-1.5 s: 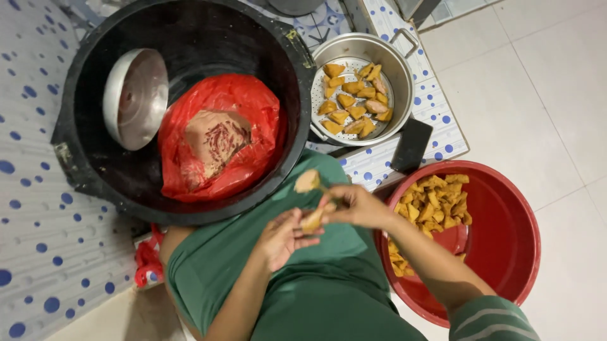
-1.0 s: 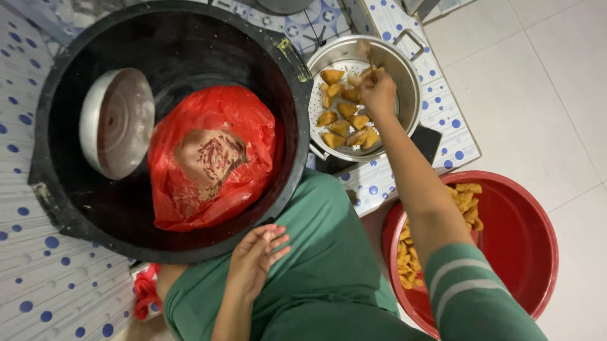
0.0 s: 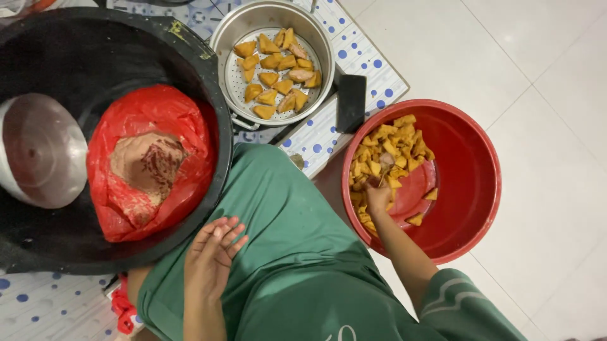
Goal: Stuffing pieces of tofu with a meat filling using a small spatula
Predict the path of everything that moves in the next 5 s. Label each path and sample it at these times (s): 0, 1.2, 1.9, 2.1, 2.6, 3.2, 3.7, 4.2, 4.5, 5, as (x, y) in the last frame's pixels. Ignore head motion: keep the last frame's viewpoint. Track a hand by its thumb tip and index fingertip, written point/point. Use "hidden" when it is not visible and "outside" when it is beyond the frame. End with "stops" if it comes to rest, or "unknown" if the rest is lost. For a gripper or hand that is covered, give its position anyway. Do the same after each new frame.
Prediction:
small gold spoon (spatula): (384, 167) (307, 190) (290, 202) (287, 200) (252, 196) (165, 154) (127, 206) (165, 236) (190, 234) (207, 212)
fried tofu piece: hidden (288, 218) (276, 230) (269, 230) (244, 235) (165, 221) (130, 231) (147, 239) (158, 249) (152, 245)
left hand: (219, 229)/(226, 220) (290, 237)/(276, 211) (272, 236)/(269, 222) (264, 235)/(263, 228) (237, 236)/(234, 234) (168, 226)/(161, 226) (128, 236)/(131, 233) (145, 247)/(145, 243) (151, 255)/(152, 253) (147, 251)/(148, 250)
right hand: (364, 178)/(371, 174) (293, 228)/(297, 220) (282, 234)/(284, 228) (271, 240)/(276, 224) (247, 232)/(247, 220) (182, 159)/(182, 160) (151, 210)/(139, 209) (193, 233)/(165, 232) (217, 234)/(193, 232) (243, 216)/(216, 213)

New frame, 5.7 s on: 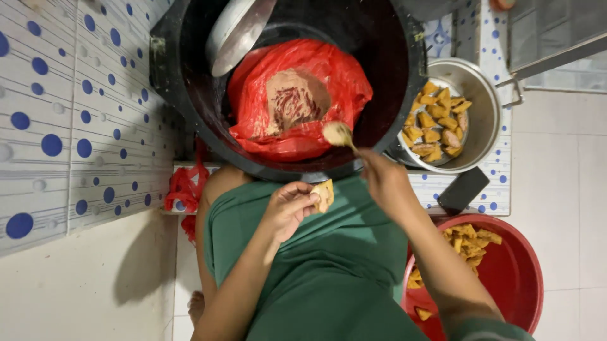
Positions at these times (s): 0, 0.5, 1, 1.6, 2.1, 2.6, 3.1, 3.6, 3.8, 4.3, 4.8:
small gold spoon (spatula): (345, 140) (308, 95) (309, 93) (311, 138) (334, 199) (375, 199) (348, 222) (365, 214) (357, 217) (368, 223) (380, 211)
fried tofu piece: (323, 195) (297, 176) (295, 171) (285, 163) (312, 193) (306, 186) (325, 201) (319, 199) (328, 211) (326, 214) (341, 235)
left hand: (315, 198)/(313, 191) (293, 178)/(289, 176) (290, 174)/(286, 171) (278, 164)/(278, 166) (302, 193)/(302, 194) (296, 189)/(295, 189) (318, 208)/(313, 204) (314, 202)/(311, 198) (323, 209)/(323, 202) (317, 207)/(324, 205) (330, 226)/(338, 225)
right hand: (365, 165)/(355, 154) (310, 110)/(312, 108) (306, 111)/(306, 106) (347, 165)/(328, 149) (363, 226)/(348, 207) (394, 233)/(383, 217) (377, 245)/(361, 232) (394, 244)/(376, 229) (385, 239)/(367, 225) (397, 251)/(383, 239) (372, 260)/(374, 227)

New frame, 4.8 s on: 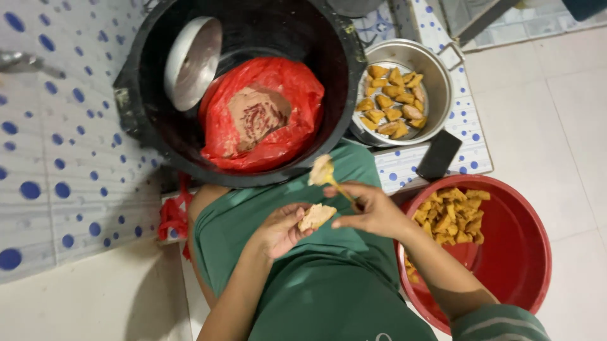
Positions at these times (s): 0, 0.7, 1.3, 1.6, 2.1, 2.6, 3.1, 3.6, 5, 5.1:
small gold spoon (spatula): (329, 179) (364, 138) (386, 73) (433, 98) (449, 214) (454, 215) (441, 179) (386, 183) (301, 128) (283, 121)
fried tofu piece: (316, 217) (363, 165) (363, 85) (362, 93) stops
fried tofu piece: hidden hidden hidden hidden hidden hidden (403, 185) (350, 206) (293, 161) (278, 155)
left hand: (303, 211)/(311, 208) (312, 177)/(330, 182) (300, 168)/(309, 166) (299, 171)/(308, 168) (307, 183)/(316, 180) (307, 188)/(315, 186) (348, 203)/(350, 194) (338, 205)/(339, 196) (289, 165)/(286, 161) (278, 159)/(274, 154)
right hand: (332, 225)/(327, 195) (364, 166)/(366, 157) (365, 86)/(372, 89) (405, 117)/(412, 116) (426, 226)/(432, 227) (430, 218)/(438, 227) (405, 195)/(419, 185) (357, 211)/(364, 195) (309, 147)/(305, 143) (298, 133)/(295, 132)

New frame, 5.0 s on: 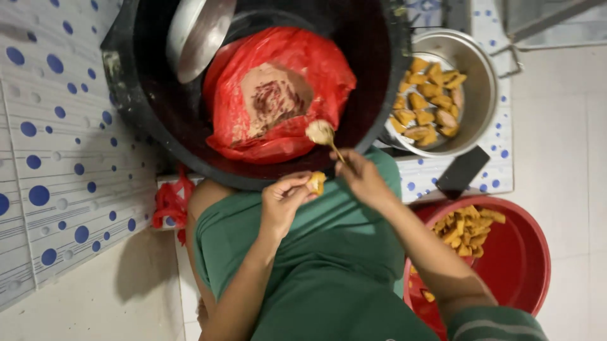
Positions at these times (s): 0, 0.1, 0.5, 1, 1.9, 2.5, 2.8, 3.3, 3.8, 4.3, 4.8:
small gold spoon (spatula): (328, 141) (306, 122) (285, 82) (276, 94) (314, 186) (331, 206) (362, 192) (343, 215) (350, 219) (357, 217) (364, 211)
fried tofu piece: (317, 183) (299, 172) (273, 161) (265, 160) (299, 184) (311, 207) (296, 187) (322, 204) (324, 219) (331, 224) (358, 241)
left hand: (311, 187)/(308, 181) (300, 179)/(296, 172) (277, 170)/(273, 162) (270, 171)/(266, 164) (292, 184)/(290, 180) (297, 204)/(302, 200) (286, 191)/(288, 187) (314, 203)/(310, 197) (318, 216)/(316, 210) (324, 217)/(324, 212) (342, 226)/(345, 222)
right hand: (335, 166)/(331, 158) (322, 140)/(317, 136) (289, 100)/(290, 94) (279, 109)/(280, 103) (339, 204)/(326, 189) (366, 227)/(348, 211) (388, 220)/(373, 202) (377, 234)/(361, 223) (389, 237)/(369, 225) (391, 239)/(373, 224) (368, 252)/(369, 230)

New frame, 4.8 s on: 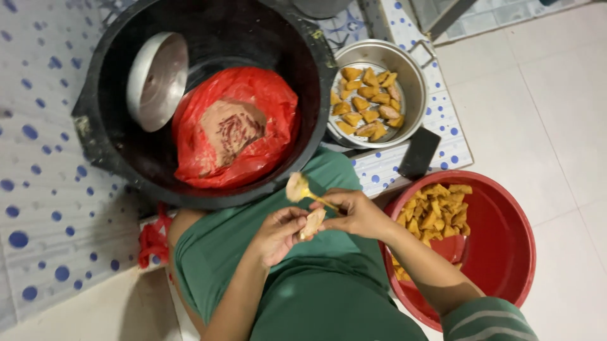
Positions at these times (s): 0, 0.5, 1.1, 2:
small gold spoon (spatula): (306, 193) (384, 101) (405, 94) (448, 218)
fried tofu piece: (312, 224) (375, 122) (365, 87) (365, 87)
left hand: (304, 219)/(306, 215) (289, 197)/(297, 194) (287, 192)/(294, 187) (299, 211)/(307, 205)
right hand: (317, 229)/(314, 209) (377, 133)/(381, 121) (389, 115)/(395, 113) (422, 215)/(432, 222)

